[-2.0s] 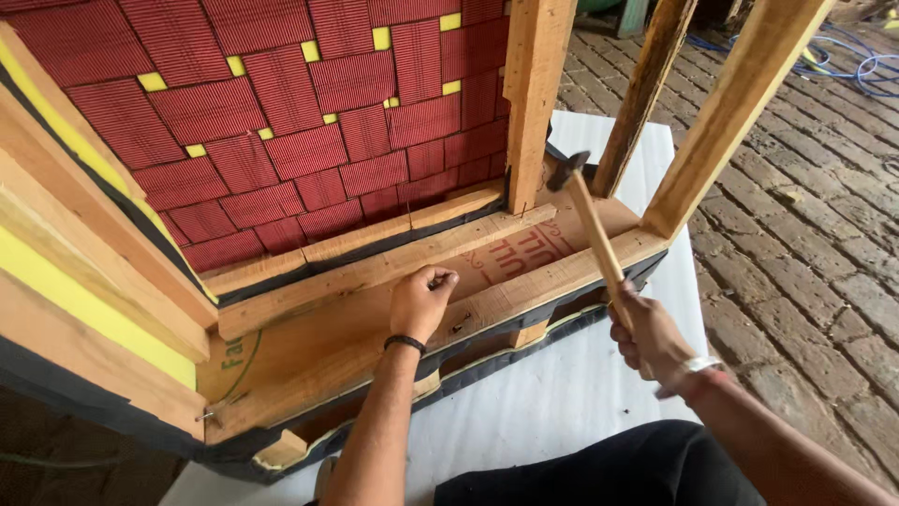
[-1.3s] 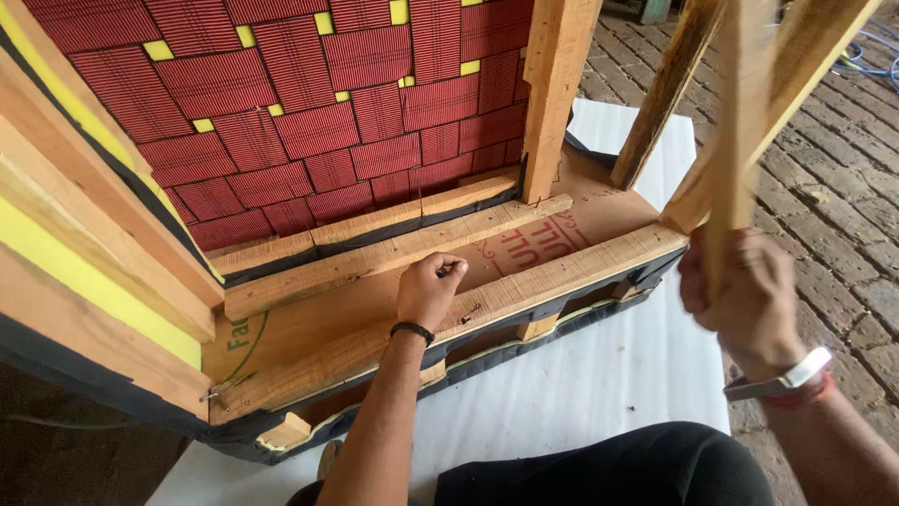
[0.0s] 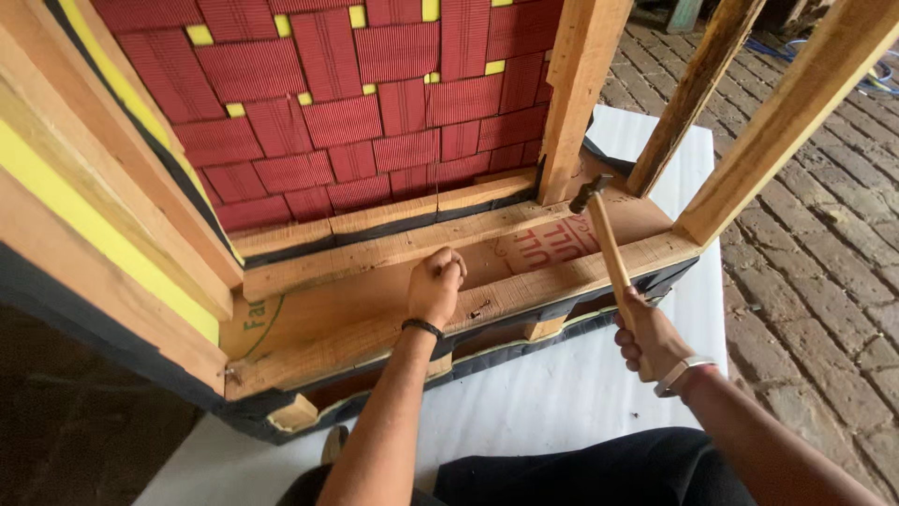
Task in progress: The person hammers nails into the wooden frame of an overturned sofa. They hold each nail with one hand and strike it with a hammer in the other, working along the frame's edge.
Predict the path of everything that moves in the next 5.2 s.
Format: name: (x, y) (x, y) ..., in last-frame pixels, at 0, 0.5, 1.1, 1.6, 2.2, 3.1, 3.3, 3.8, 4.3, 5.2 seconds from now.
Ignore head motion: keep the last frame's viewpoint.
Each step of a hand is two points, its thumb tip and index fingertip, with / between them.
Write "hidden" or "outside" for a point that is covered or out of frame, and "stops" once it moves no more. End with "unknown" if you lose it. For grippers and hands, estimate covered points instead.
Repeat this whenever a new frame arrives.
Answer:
wooden-handled hammer: (612, 256) (598, 256) (589, 275) (597, 295) (665, 323) (663, 314) (651, 318) (683, 305) (884, 253) (659, 326)
steel nail: hidden hidden hidden (520, 267) (567, 263) (573, 262) (567, 265) (574, 265) stops
left hand: (454, 263)/(461, 272) (458, 265)/(465, 269) (470, 257)/(468, 242) (536, 267)/(536, 261) (576, 262)/(572, 259) (585, 266)/(577, 261) (586, 264)/(580, 261) (581, 263)/(576, 261) (489, 286)/(479, 286) (484, 283)/(474, 285)
right hand: (639, 283)/(626, 314) (629, 282)/(628, 306) (609, 311)/(609, 347) (595, 371)/(603, 370) (708, 410)/(677, 410) (704, 389)/(684, 408) (704, 387)/(691, 417) (723, 385)/(695, 403) (854, 393)/(791, 391) (687, 371)/(671, 409)

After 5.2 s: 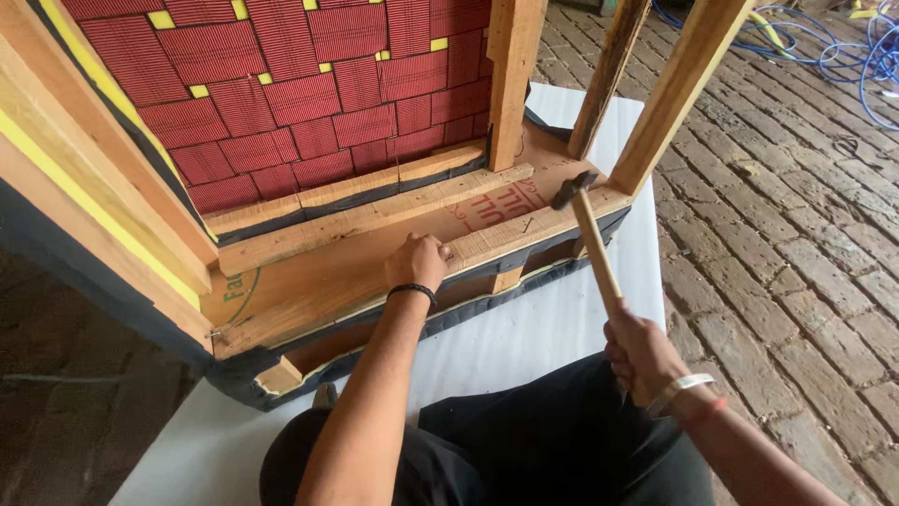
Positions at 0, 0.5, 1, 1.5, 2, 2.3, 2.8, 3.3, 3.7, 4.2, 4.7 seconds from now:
wooden-handled hammer: (600, 263) (600, 262) (614, 253) (743, 230) (812, 253) (618, 226) (576, 259) (621, 274) (668, 212) (817, 236) (812, 222)
right hand: (624, 297)/(614, 331) (619, 295)/(611, 331) (639, 280)/(626, 307) (697, 285)/(664, 301) (704, 255)/(671, 269) (666, 285)/(643, 322) (628, 304)/(613, 339) (643, 301)/(627, 337) (675, 276)/(646, 302) (751, 245)/(691, 271) (794, 205)/(724, 245)

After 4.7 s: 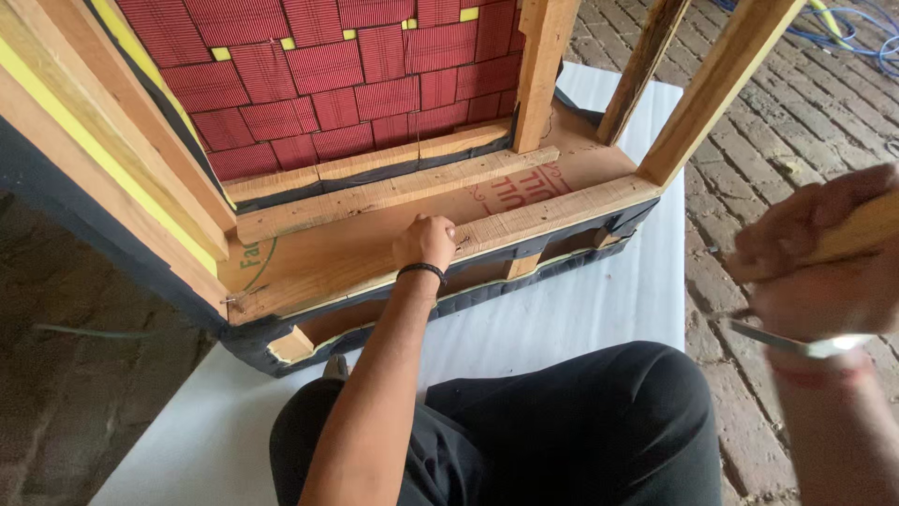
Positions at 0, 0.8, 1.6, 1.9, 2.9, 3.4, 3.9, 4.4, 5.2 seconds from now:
wooden-handled hammer: (864, 228) (585, 282) (584, 283) (593, 282) (617, 245) (606, 248) (647, 209) (704, 161) (630, 253)
steel nail: hidden hidden (495, 251) (516, 209) (529, 211) stops
bunch of nails: hidden (503, 287) (492, 301) hidden hidden hidden hidden hidden hidden
left hand: (448, 229)/(452, 232) (499, 264)/(496, 255) (505, 247)/(505, 249) (524, 208)/(528, 206) (536, 210)/(533, 209) (540, 213)/(535, 212) (525, 209)/(526, 203) (457, 232)/(445, 235) (452, 229)/(443, 233)
right hand: (845, 207)/(760, 246) (583, 345)/(589, 358) (584, 341)/(585, 347) (586, 352)/(590, 353) (645, 304)/(635, 324) (643, 306)/(633, 337) (684, 299)/(659, 313) (719, 287)/(687, 303) (655, 290)/(634, 316)

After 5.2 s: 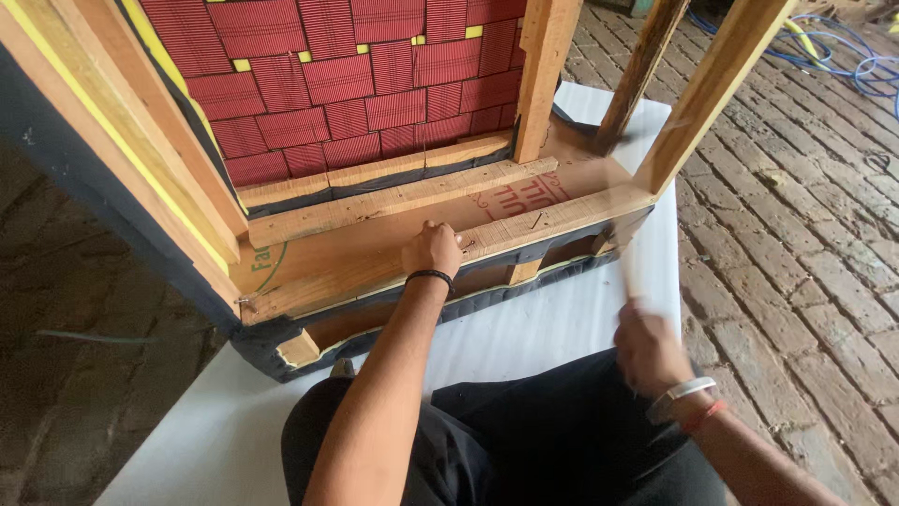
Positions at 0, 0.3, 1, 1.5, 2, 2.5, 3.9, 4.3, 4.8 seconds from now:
wooden-handled hammer: (629, 253) (807, 128) (849, 256) hidden hidden hidden (604, 271) (627, 259) (773, 225)
right hand: (654, 288)/(634, 314) (782, 253)/(720, 285) (772, 268)/(715, 293) (779, 251)/(730, 261) (857, 209)/(749, 248) (837, 220)/(767, 258) (642, 300)/(628, 339) (654, 278)/(632, 306) (698, 270)/(668, 288)

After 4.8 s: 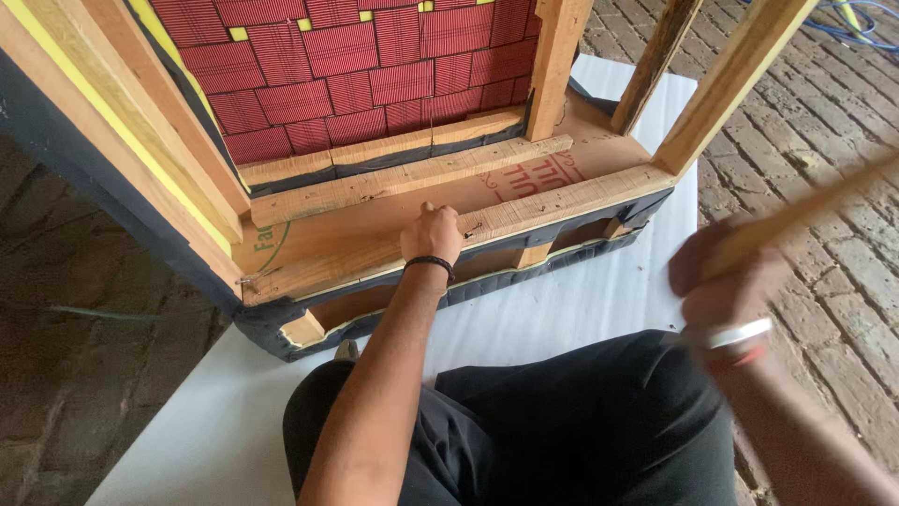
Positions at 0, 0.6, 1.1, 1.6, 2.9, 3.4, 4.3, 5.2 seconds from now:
wooden-handled hammer: (808, 211) (591, 265) (768, 183) (841, 163) (597, 266) (644, 254) (738, 259) (775, 207)
steel nail: hidden hidden hidden hidden (566, 345) (594, 332) (655, 167) (658, 173)
left hand: (448, 224)/(452, 219) (448, 224)/(453, 220) (445, 225)/(452, 221) (444, 227)/(449, 220) (517, 278)/(528, 294) (595, 335)/(600, 335) (658, 169)/(653, 169) (664, 176)/(658, 176)
right hand: (720, 259)/(686, 276) (643, 273)/(627, 313) (716, 260)/(683, 286) (756, 248)/(702, 286) (574, 355)/(573, 357) (600, 343)/(599, 344) (759, 323)/(732, 332) (764, 269)/(738, 288)

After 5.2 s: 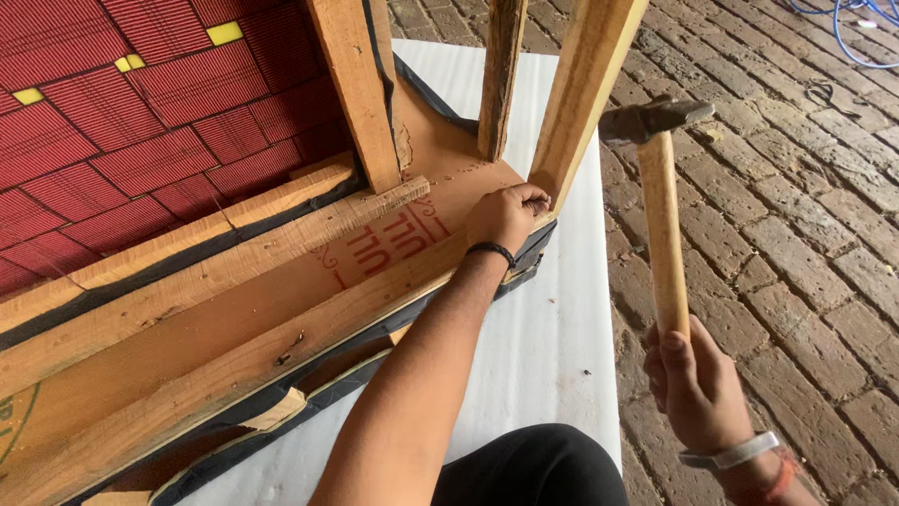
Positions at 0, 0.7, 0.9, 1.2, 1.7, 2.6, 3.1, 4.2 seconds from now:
wooden-handled hammer: (666, 239) (633, 253) outside (622, 266) (599, 270) (619, 267) (717, 258) (643, 259)
left hand: (547, 203)/(543, 201) (450, 228)/(438, 238) stops
right hand: (664, 323)/(643, 341) (658, 328)/(633, 358) (799, 336)/(735, 349) (655, 334)/(630, 369) (638, 323)/(614, 364) (657, 312)/(635, 348) (683, 314)/(653, 324) (658, 312)/(641, 339)

